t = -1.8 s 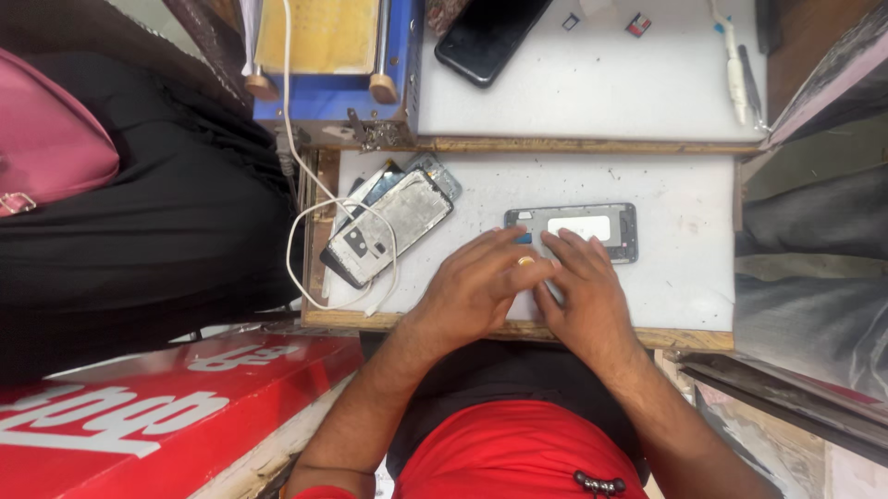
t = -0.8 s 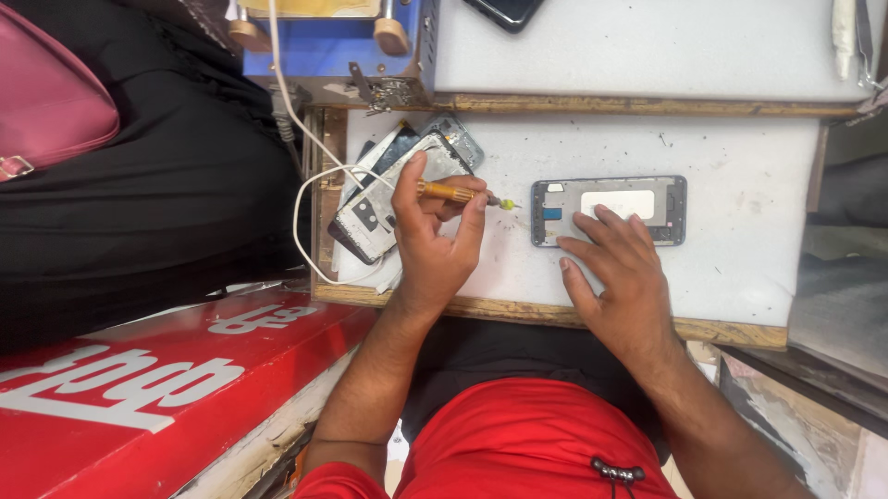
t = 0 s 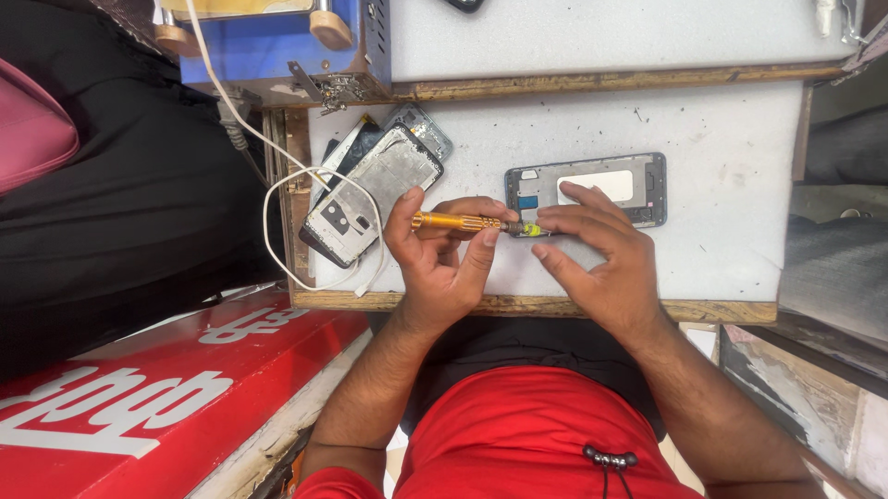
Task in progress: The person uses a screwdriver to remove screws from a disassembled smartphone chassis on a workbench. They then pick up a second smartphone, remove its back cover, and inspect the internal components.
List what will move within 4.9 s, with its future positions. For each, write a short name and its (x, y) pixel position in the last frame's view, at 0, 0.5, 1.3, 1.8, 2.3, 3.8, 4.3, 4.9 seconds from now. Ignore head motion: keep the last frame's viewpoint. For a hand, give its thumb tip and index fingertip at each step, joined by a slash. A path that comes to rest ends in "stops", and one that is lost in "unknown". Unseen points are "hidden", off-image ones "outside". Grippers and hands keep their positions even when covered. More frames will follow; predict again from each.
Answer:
gold screwdriver with yellow-green tip: (477, 223) (479, 234) (493, 246) (493, 242) (471, 182) hidden (495, 164) (514, 149)
left hand: (492, 233)/(427, 189) (492, 241)/(428, 203) (513, 252)/(461, 222) (516, 246)/(459, 213) (493, 182)/(441, 164) (514, 164)/(537, 122) (498, 170)/(523, 128) (501, 170)/(523, 119)
right hand: (537, 252)/(541, 225) (543, 243)/(543, 232) (540, 244)/(546, 237) (537, 242)/(545, 238) (531, 248)/(537, 210) (528, 244)/(527, 214) (534, 221)/(529, 187) (504, 150)/(490, 88)

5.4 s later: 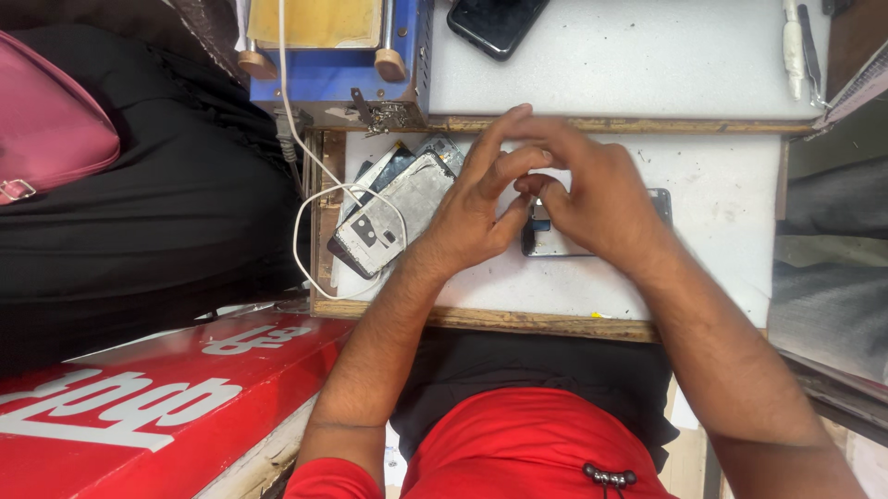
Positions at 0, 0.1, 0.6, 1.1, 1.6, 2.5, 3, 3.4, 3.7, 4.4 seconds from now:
gold screwdriver with yellow-green tip: (530, 184) (525, 182) (524, 186) (519, 185) (460, 210) (491, 244) (501, 252) (501, 250) (499, 248) (500, 222)
left hand: (525, 198)/(544, 156) (524, 199)/(541, 149) (518, 202)/(542, 158) (522, 194)/(542, 153) (480, 209)/(438, 171) (507, 252)/(451, 205) (520, 262)/(467, 220) (519, 258)/(464, 216) (518, 256)/(464, 210) (525, 226)/(488, 204)
right hand: (524, 179)/(515, 132) (515, 180)/(538, 137) (518, 185)/(536, 142) (513, 182)/(532, 135) (557, 232)/(555, 217) (548, 280)/(557, 257) (556, 273)/(560, 263) (556, 272)/(561, 266) (557, 271)/(562, 265) (556, 264)/(556, 241)

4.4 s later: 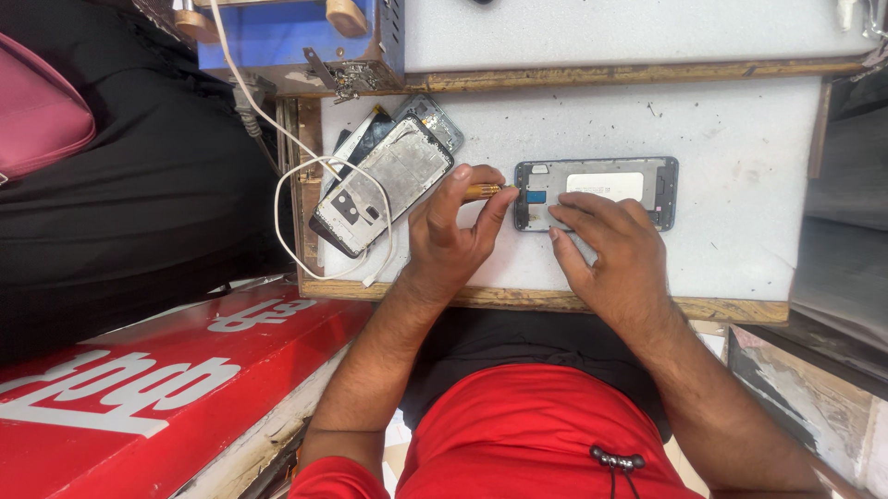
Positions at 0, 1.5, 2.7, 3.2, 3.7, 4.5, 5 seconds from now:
gold screwdriver with yellow-green tip: (486, 191) hidden hidden hidden (496, 171) (499, 219) (509, 232)
left hand: (516, 194)/(467, 172) (534, 179)/(547, 130) (518, 190)/(553, 149) (520, 191)/(562, 142) (511, 181)/(470, 124) (517, 229)/(453, 182) (529, 241)/(467, 209)
right hand: (555, 234)/(554, 208) (605, 210)/(602, 176) (523, 176)/(540, 104) (521, 174)/(530, 105) (579, 187)/(577, 151) (563, 242)/(566, 227) (564, 243)/(571, 234)

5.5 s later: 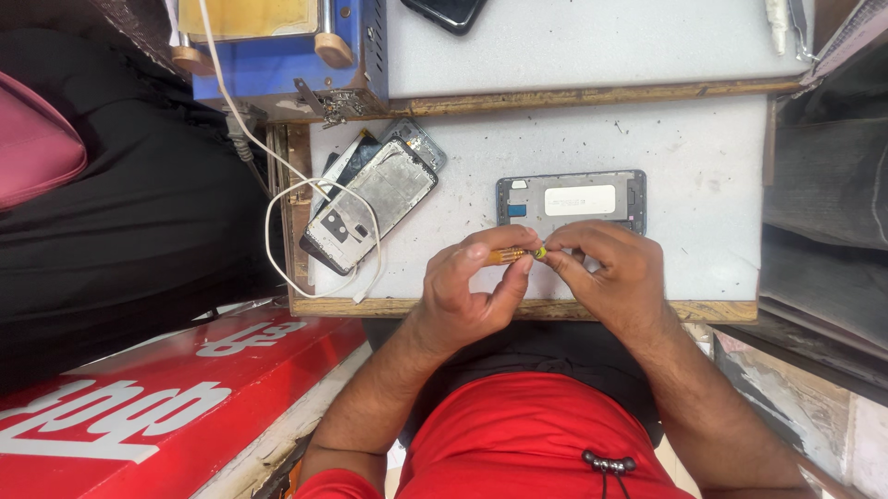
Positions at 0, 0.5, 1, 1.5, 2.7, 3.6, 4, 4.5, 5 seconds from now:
gold screwdriver with yellow-green tip: (506, 255) (507, 176) hidden hidden hidden hidden (418, 193) (432, 225) (490, 238)
left hand: (527, 258)/(487, 242) (527, 182)/(499, 148) (533, 182)/(561, 144) (532, 175)/(562, 139) (526, 188)/(559, 137) (527, 170)/(554, 123) (447, 196)/(388, 163) (454, 222)/(403, 205) (514, 247)/(454, 199)
right hand: (541, 255)/(550, 236) (563, 233)/(562, 216) (563, 233)/(562, 218) (560, 259)/(555, 247) (531, 165)/(542, 94) (535, 158)/(548, 101) (593, 180)/(595, 168) (597, 240)/(599, 229) (550, 268)/(557, 248)

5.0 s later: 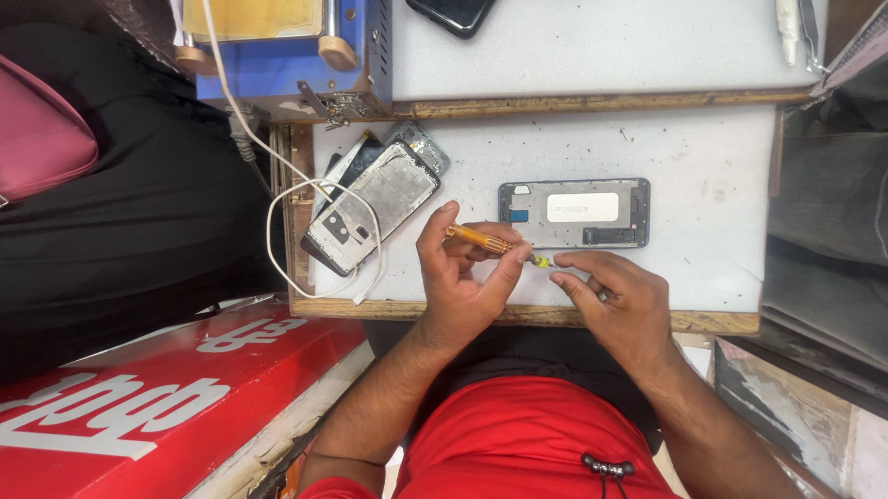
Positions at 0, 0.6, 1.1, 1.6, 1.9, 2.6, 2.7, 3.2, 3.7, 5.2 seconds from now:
gold screwdriver with yellow-green tip: (495, 245) (523, 253) (556, 229) (599, 238) hidden hidden hidden hidden hidden (479, 219)
left hand: (519, 255)/(459, 206) (552, 258)/(506, 236) (573, 236)/(547, 212) (587, 252)/(631, 242) (576, 250)/(614, 221) (589, 245)/(610, 196) (584, 233)/(607, 194) (577, 242)/(611, 207) (582, 244)/(622, 213) (490, 226)/(443, 173)
right hand: (555, 276)/(562, 256) (575, 274)/(585, 234) (629, 263)/(634, 224) (655, 265)/(663, 223) (707, 257)/(704, 237) (648, 252)/(642, 235) (644, 251)/(637, 236) (611, 265)/(597, 237) stops

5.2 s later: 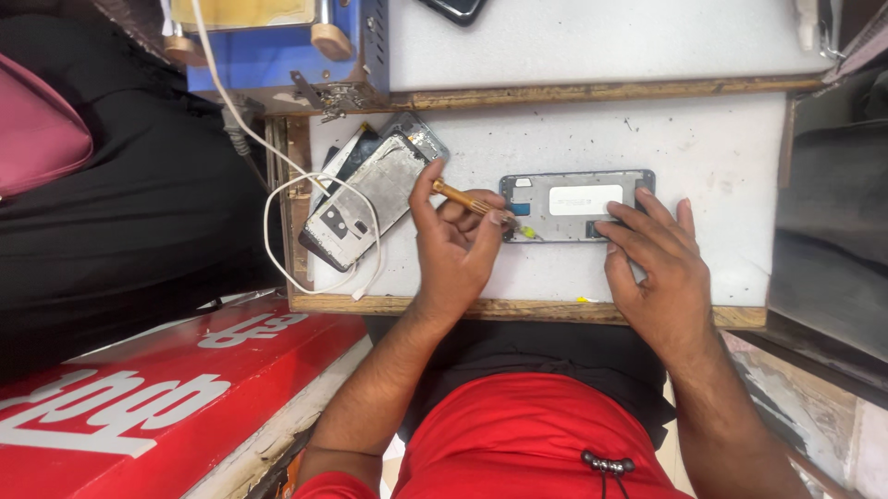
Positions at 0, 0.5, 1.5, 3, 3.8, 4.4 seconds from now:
gold screwdriver with yellow-green tip: (480, 208) (475, 208) (485, 223) (547, 260) (530, 247) (535, 249)
left hand: (492, 216)/(443, 161) (485, 216)/(435, 163) (500, 224)/(459, 188) (556, 270)/(577, 265) (537, 260)/(555, 245) (535, 266)/(552, 259)

